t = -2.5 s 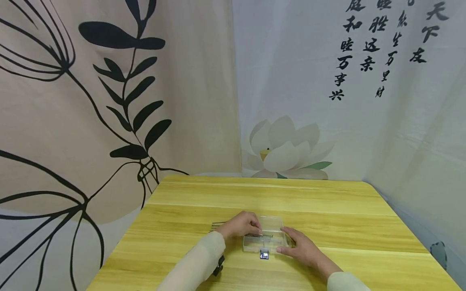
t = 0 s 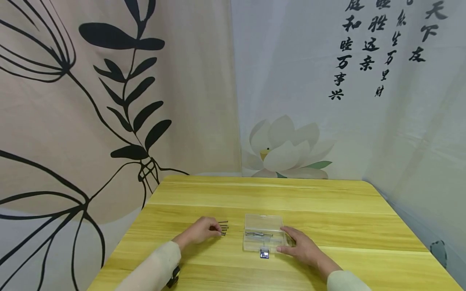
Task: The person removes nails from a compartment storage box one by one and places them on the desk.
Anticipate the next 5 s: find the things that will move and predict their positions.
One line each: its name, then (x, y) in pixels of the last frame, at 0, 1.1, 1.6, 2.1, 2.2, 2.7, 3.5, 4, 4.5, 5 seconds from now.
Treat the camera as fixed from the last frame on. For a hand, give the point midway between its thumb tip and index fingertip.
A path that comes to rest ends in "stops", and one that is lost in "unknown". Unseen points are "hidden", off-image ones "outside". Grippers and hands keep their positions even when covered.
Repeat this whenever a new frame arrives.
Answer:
left hand: (217, 234) (218, 232) (231, 221) (246, 219) (248, 219) (255, 225) (257, 232) (256, 234) stops

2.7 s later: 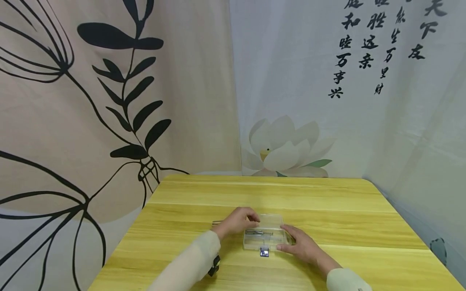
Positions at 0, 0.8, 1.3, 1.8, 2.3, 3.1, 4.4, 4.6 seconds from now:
thin metal nail: hidden hidden hidden hidden (261, 233) (263, 223) (227, 213) (224, 213)
left hand: (255, 223) (256, 230) (256, 232) (255, 234) (255, 234) (259, 225) (224, 210) (221, 210)

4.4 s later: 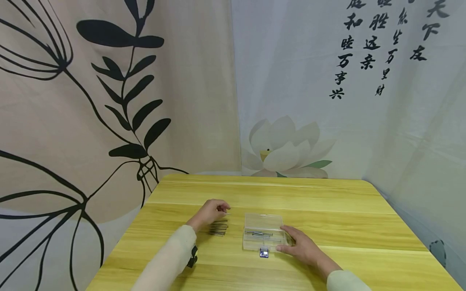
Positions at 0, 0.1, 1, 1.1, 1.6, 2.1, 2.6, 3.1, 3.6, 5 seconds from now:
thin metal nail: (227, 213) (223, 213) (221, 219) stops
left hand: (224, 210) (221, 210) (218, 215) (218, 215) (220, 212) (226, 211) (236, 213) (243, 219) (250, 227) (254, 235)

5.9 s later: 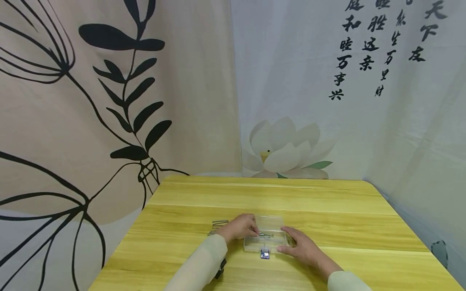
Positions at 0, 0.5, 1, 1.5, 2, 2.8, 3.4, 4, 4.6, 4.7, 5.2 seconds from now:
thin metal nail: hidden (262, 235) (261, 231) (254, 221) (241, 218) (220, 225) (217, 235) (217, 237) stops
left hand: (254, 237) (253, 236) (253, 232) (246, 221) (235, 218) (215, 225) (211, 234) (210, 237) (210, 238) (210, 237) (214, 230)

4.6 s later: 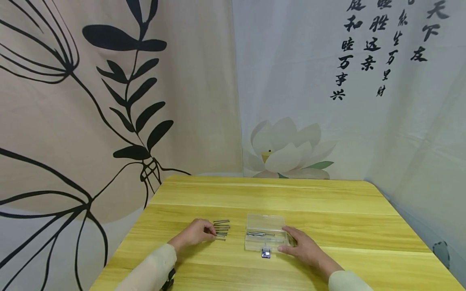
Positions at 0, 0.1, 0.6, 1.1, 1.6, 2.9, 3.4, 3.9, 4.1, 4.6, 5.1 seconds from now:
left hand: (212, 237) (211, 236) (215, 229) (226, 222) (234, 219) (255, 228) (258, 232) (256, 234) stops

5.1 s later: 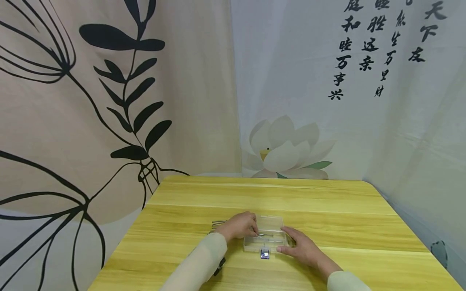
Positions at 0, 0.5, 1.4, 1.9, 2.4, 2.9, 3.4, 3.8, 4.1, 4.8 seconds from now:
thin metal nail: (261, 234) (260, 229) (230, 213) (221, 212) (219, 213) (220, 216) (219, 220) stops
left hand: (253, 236) (254, 230) (225, 213) (217, 211) (215, 213) (216, 216) (217, 217) (216, 214) (217, 210) (226, 205)

